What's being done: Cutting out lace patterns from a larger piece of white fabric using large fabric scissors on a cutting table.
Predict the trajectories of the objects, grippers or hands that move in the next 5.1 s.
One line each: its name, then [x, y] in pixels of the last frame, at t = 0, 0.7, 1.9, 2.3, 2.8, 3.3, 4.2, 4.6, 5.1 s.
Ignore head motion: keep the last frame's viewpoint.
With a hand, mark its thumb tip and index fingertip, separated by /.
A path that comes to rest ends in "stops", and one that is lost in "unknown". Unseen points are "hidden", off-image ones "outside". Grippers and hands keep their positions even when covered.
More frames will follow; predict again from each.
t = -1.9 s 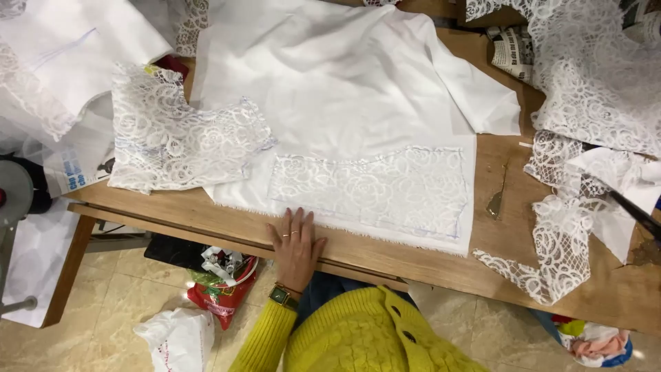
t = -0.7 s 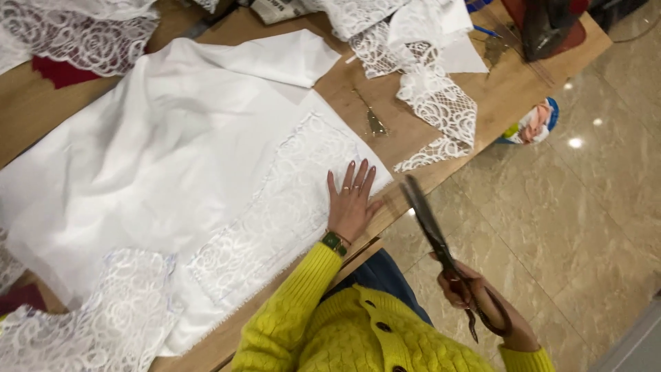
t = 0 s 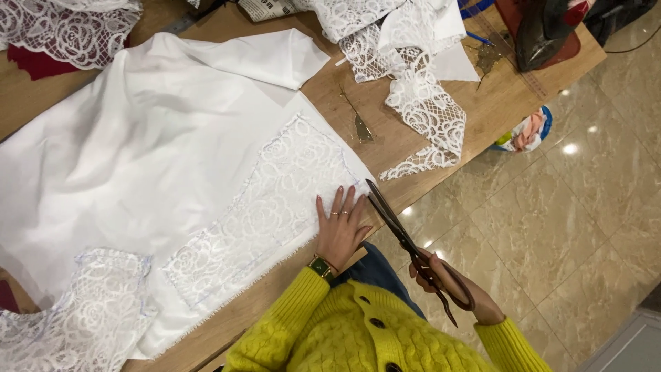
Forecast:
large fabric scissors: [413, 251] [407, 235] [398, 224] [392, 220] [385, 221] [372, 222] [353, 214] [351, 213] [354, 207]
left hand: [373, 223]/[362, 194] [379, 224]/[366, 198] [377, 219]/[364, 190] [369, 213]/[355, 186] [348, 203]/[338, 179] [339, 202]/[334, 181] [325, 200]/[325, 182] stops
right hand: [430, 256]/[401, 255] [411, 243]/[396, 228] [398, 226]/[387, 231] [394, 225]/[381, 235] [384, 222]/[373, 232] [371, 224]/[358, 236] [345, 212]/[345, 225] [344, 210]/[343, 224] [348, 205]/[343, 227]

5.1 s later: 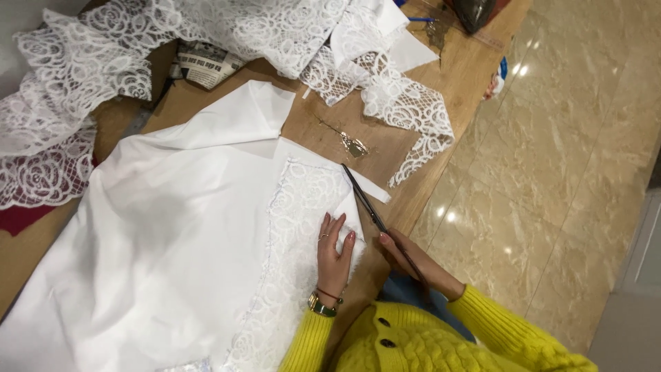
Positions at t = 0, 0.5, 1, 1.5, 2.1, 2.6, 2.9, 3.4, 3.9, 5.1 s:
large fabric scissors: [382, 227] [406, 198] [399, 186] [398, 184] [395, 179] [383, 177] [380, 177] [368, 175] [359, 174] [364, 248]
left hand: [353, 232]/[345, 213] [324, 187]/[306, 169] [327, 176]/[300, 159] stops
right hand: [377, 230]/[378, 250] [409, 194]/[415, 217] [404, 184]/[407, 203] [404, 184]/[398, 198] [397, 183]/[391, 190] [382, 182]/[380, 187] [376, 180]/[374, 186] [362, 181]/[364, 185] [352, 182]/[357, 186] [372, 250]/[367, 258]

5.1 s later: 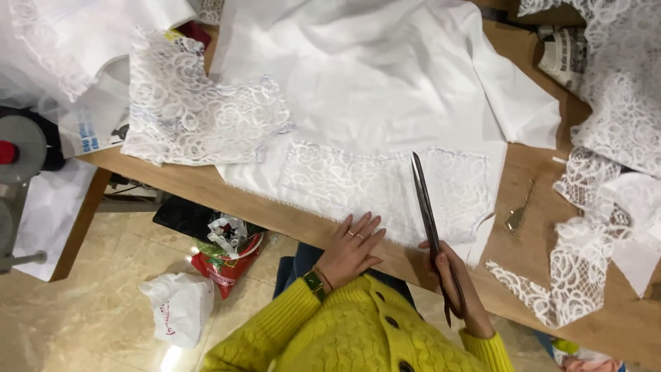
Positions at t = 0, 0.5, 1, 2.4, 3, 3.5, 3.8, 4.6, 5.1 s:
large fabric scissors: [434, 243] [496, 261] [550, 289] [555, 281] [570, 290] [550, 279] [531, 269] [514, 265] [504, 261]
left hand: [384, 257]/[385, 229] [437, 266]/[441, 245] [459, 268]/[465, 255] [456, 264]/[456, 255] [451, 257]/[452, 245] [454, 260]/[458, 250] stops
right hand: [439, 250]/[418, 248] [493, 273]/[486, 268] [571, 305]/[546, 289] [586, 289]/[544, 282] [607, 298]/[557, 296] [578, 289]/[533, 281] [563, 264]/[529, 265] [530, 273]/[500, 258] [514, 263]/[486, 256]

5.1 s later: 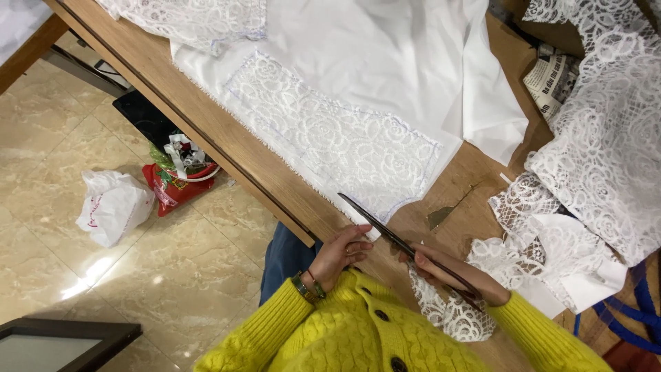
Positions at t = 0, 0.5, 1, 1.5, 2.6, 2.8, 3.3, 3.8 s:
large fabric scissors: [407, 248] [390, 234] [378, 221] [365, 209] [337, 190] [324, 181] [318, 173] [310, 166]
narrow white fabric strip: [362, 224] [357, 223] [348, 219] [333, 209] [316, 200] stops
left hand: [356, 228]/[371, 227] [355, 229]/[370, 229] [353, 228]/[369, 230] [347, 228]/[363, 228] [282, 170]/[288, 158] stops
right hand: [411, 248]/[396, 242] [394, 231]/[380, 237] [374, 219]/[371, 224] [363, 208]/[367, 232] [334, 185]/[341, 212] [319, 172]/[327, 204] [312, 164]/[316, 190] [303, 157]/[310, 183]

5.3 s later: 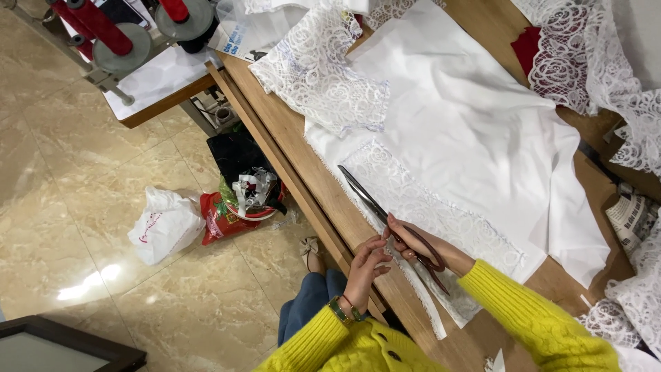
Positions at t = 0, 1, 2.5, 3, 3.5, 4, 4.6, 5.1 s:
large fabric scissors: [388, 222] [439, 280] hidden hidden [310, 233] [304, 244] [292, 243] [290, 223]
left hand: [382, 249]/[387, 245] [379, 256]/[386, 252] [211, 268]/[223, 271] [251, 228]/[256, 232] [289, 212]/[292, 212] [293, 175]/[299, 175] [318, 163]/[327, 159] [323, 164]/[332, 156]
right hand: [386, 216]/[384, 241] [450, 284]/[427, 289] unknown

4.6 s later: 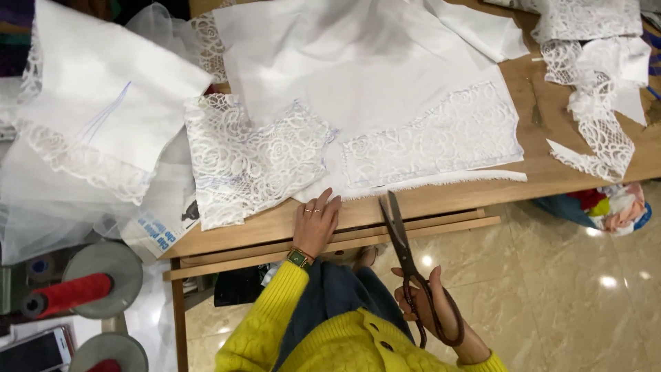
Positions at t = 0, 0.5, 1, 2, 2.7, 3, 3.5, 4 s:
large fabric scissors: [409, 269] [394, 263] [376, 260] [365, 242] [361, 240] [358, 226] [356, 217] [354, 210]
right hand: [438, 266]/[390, 270] [422, 260]/[373, 266] [390, 259]/[360, 267] [372, 250]/[355, 243] [358, 240]/[347, 251] [361, 228]/[355, 234] [360, 217]/[345, 231] [356, 207]/[343, 227]

